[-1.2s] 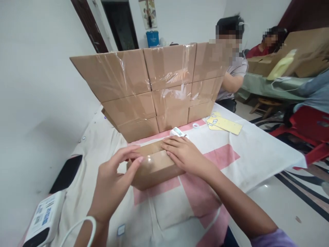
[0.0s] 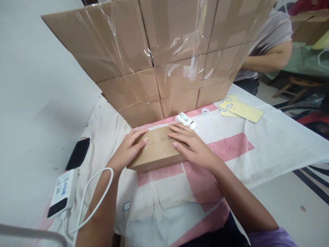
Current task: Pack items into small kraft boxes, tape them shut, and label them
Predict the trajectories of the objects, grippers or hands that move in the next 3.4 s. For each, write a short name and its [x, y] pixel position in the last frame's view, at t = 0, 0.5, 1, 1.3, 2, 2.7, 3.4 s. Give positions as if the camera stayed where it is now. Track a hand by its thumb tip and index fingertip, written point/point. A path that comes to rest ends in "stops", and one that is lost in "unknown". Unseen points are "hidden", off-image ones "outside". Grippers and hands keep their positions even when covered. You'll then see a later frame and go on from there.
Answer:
small blue-edged label sticker: hidden hidden [219, 148] [215, 146] [192, 141] [193, 137] [189, 141]
right hand: [178, 140]/[169, 134] [213, 151]/[204, 149] [218, 142]/[217, 143] [216, 140]/[213, 140] [193, 137]/[191, 143] [194, 137]/[193, 138] [189, 140]/[191, 139]

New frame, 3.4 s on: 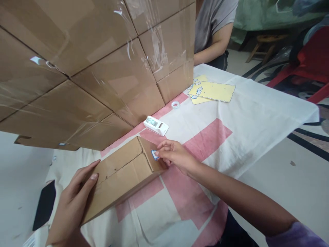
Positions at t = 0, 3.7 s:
small kraft box: [123, 176] [206, 52]
left hand: [97, 173]/[100, 163] [129, 188]/[137, 188]
right hand: [153, 154]/[158, 149] [190, 84]/[193, 83]

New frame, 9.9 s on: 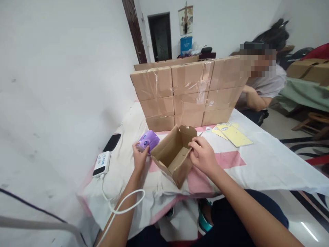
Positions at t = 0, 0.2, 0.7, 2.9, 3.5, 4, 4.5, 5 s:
small kraft box: [175, 155] [177, 154] [181, 164] [185, 156] [189, 154] [184, 156] [185, 158] [180, 158]
purple toy camera: [148, 141] [134, 135] [181, 138] hidden [185, 149] hidden hidden hidden
left hand: [144, 144]/[139, 141] [134, 139]/[128, 136] [178, 138]/[170, 134] unknown
right hand: [193, 152]/[187, 149] [195, 152]/[188, 147] [197, 153]/[194, 147] [197, 154]/[197, 154] [207, 137]/[202, 135] [201, 144]/[198, 136] [199, 141]/[197, 144] [198, 137]/[195, 140]

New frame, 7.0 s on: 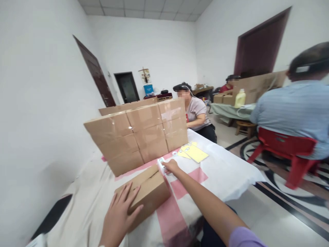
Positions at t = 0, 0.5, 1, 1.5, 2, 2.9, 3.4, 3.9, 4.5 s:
right hand: [162, 162]/[165, 166] [163, 171]/[165, 173] [165, 167]/[164, 172] [166, 172]/[165, 175] [166, 167]/[168, 172] [163, 169]/[165, 171] [165, 173]/[165, 172] [166, 172]/[166, 172] [164, 156]/[165, 160]

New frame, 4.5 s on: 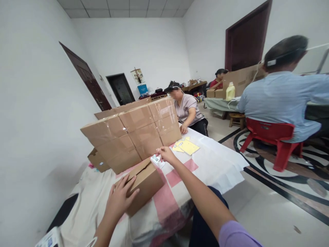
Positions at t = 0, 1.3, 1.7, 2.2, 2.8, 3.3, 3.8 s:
left hand: [136, 188]/[135, 177] [134, 168]/[134, 172] [140, 168]/[138, 169] [139, 169]/[137, 170] [138, 168]/[136, 168] [141, 170]/[138, 163] [140, 169]/[140, 163]
right hand: [157, 151]/[158, 155] [145, 169]/[140, 169] stops

